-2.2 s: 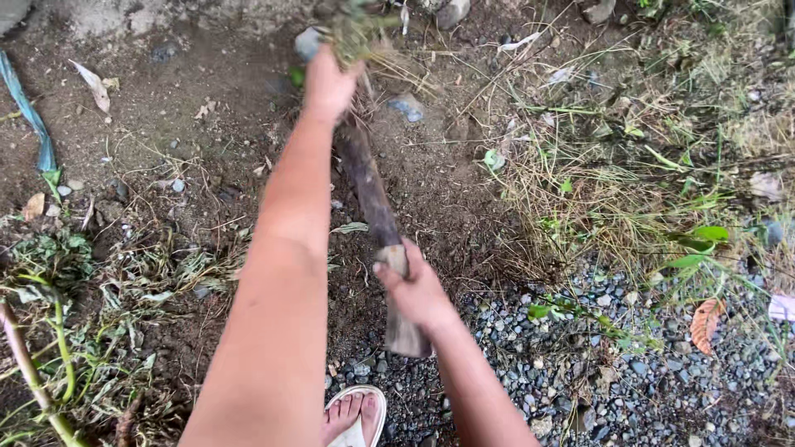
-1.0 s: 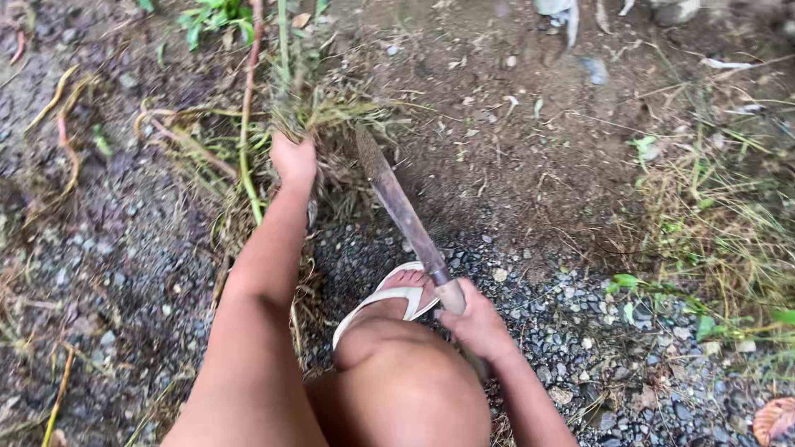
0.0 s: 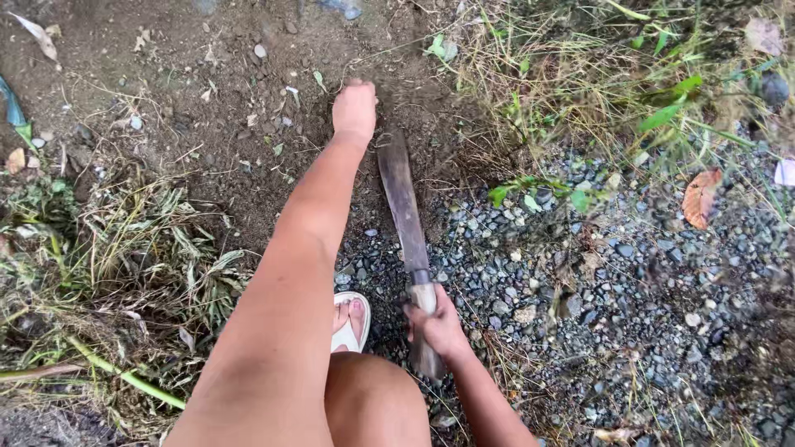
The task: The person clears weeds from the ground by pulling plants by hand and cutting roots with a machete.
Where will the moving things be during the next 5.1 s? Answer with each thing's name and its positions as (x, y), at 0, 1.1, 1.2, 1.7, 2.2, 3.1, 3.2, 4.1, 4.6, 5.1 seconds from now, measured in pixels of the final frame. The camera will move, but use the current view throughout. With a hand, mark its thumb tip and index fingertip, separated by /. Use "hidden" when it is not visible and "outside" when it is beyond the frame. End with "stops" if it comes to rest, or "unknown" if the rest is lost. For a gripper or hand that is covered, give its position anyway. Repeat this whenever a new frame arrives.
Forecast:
machete with wooden handle: (411, 246) (414, 289) (418, 282) (453, 314) (444, 295) (463, 293) (467, 299) (458, 302) (457, 283) (477, 274)
clump of grass and small leafy weeds: (515, 189) (515, 189) (515, 189) (515, 189) (515, 189) (539, 168) (521, 120) (530, 126) (552, 134) (534, 67)
left hand: (373, 97)/(368, 92) (394, 126)/(383, 133) (406, 94)/(393, 102) (476, 145)/(477, 117) (492, 144)/(487, 141) (520, 177)/(530, 173) (520, 149)/(514, 151) (489, 146)/(477, 159) (509, 156)/(531, 136) (508, 90)/(521, 77)
right hand: (410, 313)/(416, 295) (405, 363)/(412, 344) (410, 359)/(414, 340) (438, 396)/(444, 371) (422, 370)/(435, 340) (441, 355)/(447, 341) (441, 373)/(450, 357) (433, 367)/(444, 351) (427, 330)/(437, 319) (446, 330)/(458, 323)

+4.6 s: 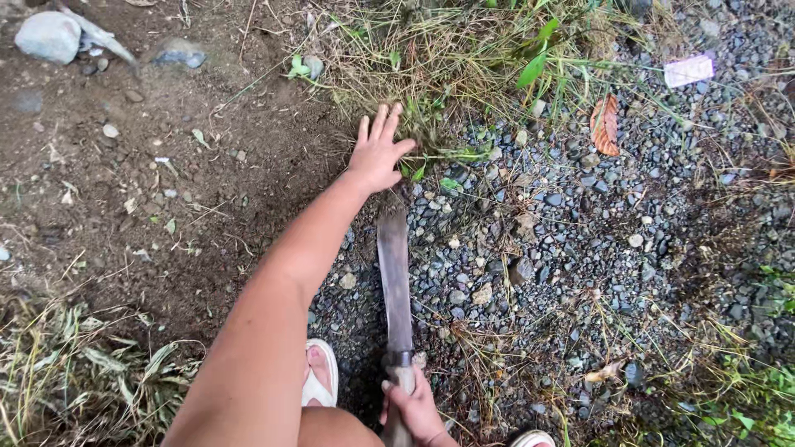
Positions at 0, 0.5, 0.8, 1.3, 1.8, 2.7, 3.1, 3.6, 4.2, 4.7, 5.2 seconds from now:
machete with wooden handle: (399, 317) (417, 297) (392, 303) (397, 287) (420, 278) (388, 276) (358, 247) (369, 223) (363, 230) (357, 204) (377, 190)
clump of grass and small leafy weeds: (431, 139) (391, 77) (345, 67) (406, 99) (370, 48) outside (354, 18) outside outside outside outside
left hand: (400, 174)/(412, 148) (375, 108)/(383, 90) (331, 85)/(314, 68) (395, 159)/(382, 119) (360, 76)/(354, 74) (228, 2)/(248, 21) (359, 106)/(341, 50) (274, 23)/(279, 9) (329, 15)/outside (321, 4)/outside (344, 15)/(343, 16)
right hand: (385, 381)/(393, 361) (406, 368)/(416, 354) (386, 385)/(395, 357) (391, 358)/(396, 336) (407, 351)/(419, 330) (384, 359)/(394, 335) (351, 310)/(361, 300) (359, 285)/(371, 275) (365, 295)/(369, 271) (349, 272)/(355, 254) (371, 249)/(384, 232)

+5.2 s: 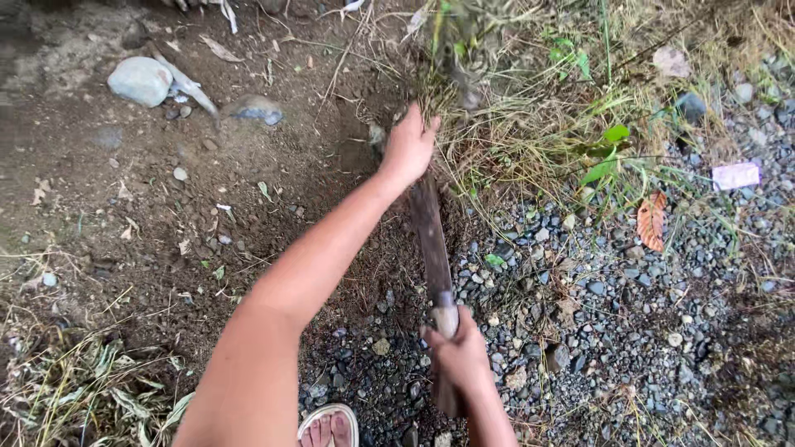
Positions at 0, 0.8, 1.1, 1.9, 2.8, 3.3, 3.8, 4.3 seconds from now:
machete with wooden handle: (437, 273) (394, 252) (392, 238) (411, 333) outside outside (340, 376) (313, 375)
clump of grass and small leafy weeds: (445, 68) (388, 23) (380, 28) (371, 121) outside (78, 403) stops
left hand: (438, 116)/(434, 115) (385, 70)/(367, 32) (367, 75)/(359, 49) (373, 165)/(365, 148) outside (184, 438)/outside (205, 269)/(150, 268) (179, 289)/(184, 296)
right hand: (424, 332)/(437, 314) (384, 302)/(389, 288) (385, 289)/(388, 279) (397, 400)/(404, 368) outside outside outside/(375, 419) (345, 428)/(339, 398)

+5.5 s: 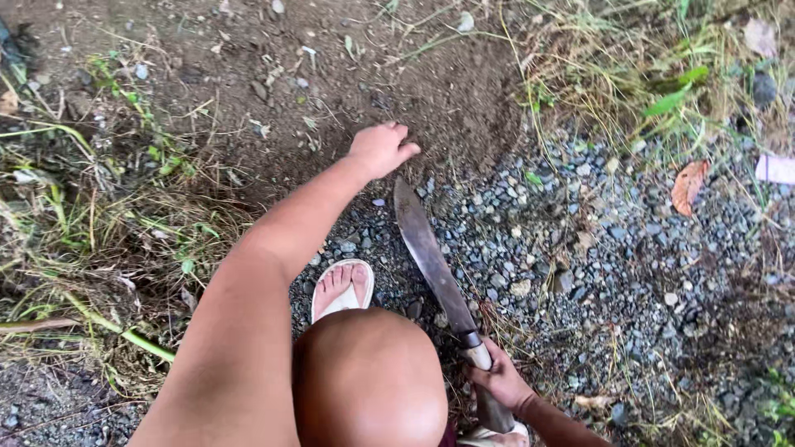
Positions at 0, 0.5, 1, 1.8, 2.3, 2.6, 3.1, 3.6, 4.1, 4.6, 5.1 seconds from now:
machete with wooden handle: (451, 302) (448, 283) (446, 285) (443, 278) (454, 279) (437, 259) (453, 279) (456, 264) (432, 251) (454, 289) (477, 226)
left hand: (412, 143)/(401, 143) (406, 121)/(400, 126) (392, 124)/(385, 97) (398, 138)/(392, 130) (384, 115)/(380, 114) (415, 156)/(411, 120) (373, 104)/(369, 102) (397, 144)/(392, 145) (395, 129)/(392, 135) (399, 127)/(397, 129) (462, 80)/(462, 47)
right hand: (465, 371)/(463, 342) (457, 351)/(455, 331) (448, 339)/(451, 322) (447, 341)/(448, 321) (462, 345)/(470, 329) (431, 302)/(435, 288) (455, 334)/(458, 316) (464, 315)/(473, 299) (429, 300)/(433, 287) (457, 349)/(466, 336) (468, 277)/(472, 266)

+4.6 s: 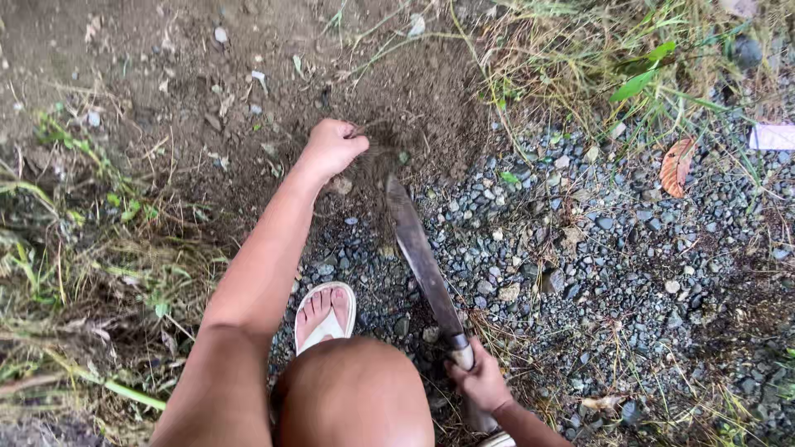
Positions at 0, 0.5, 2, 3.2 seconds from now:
machete with wooden handle: (440, 298) (455, 233) (560, 232) (538, 194)
left hand: (360, 141)/(359, 143) (421, 82)/(416, 49) (511, 54)/(502, 56) (505, 75)/(518, 42)
right hand: (449, 361)/(457, 346) (450, 288)/(454, 275) (580, 301)/(574, 281) (545, 238)/(544, 228)

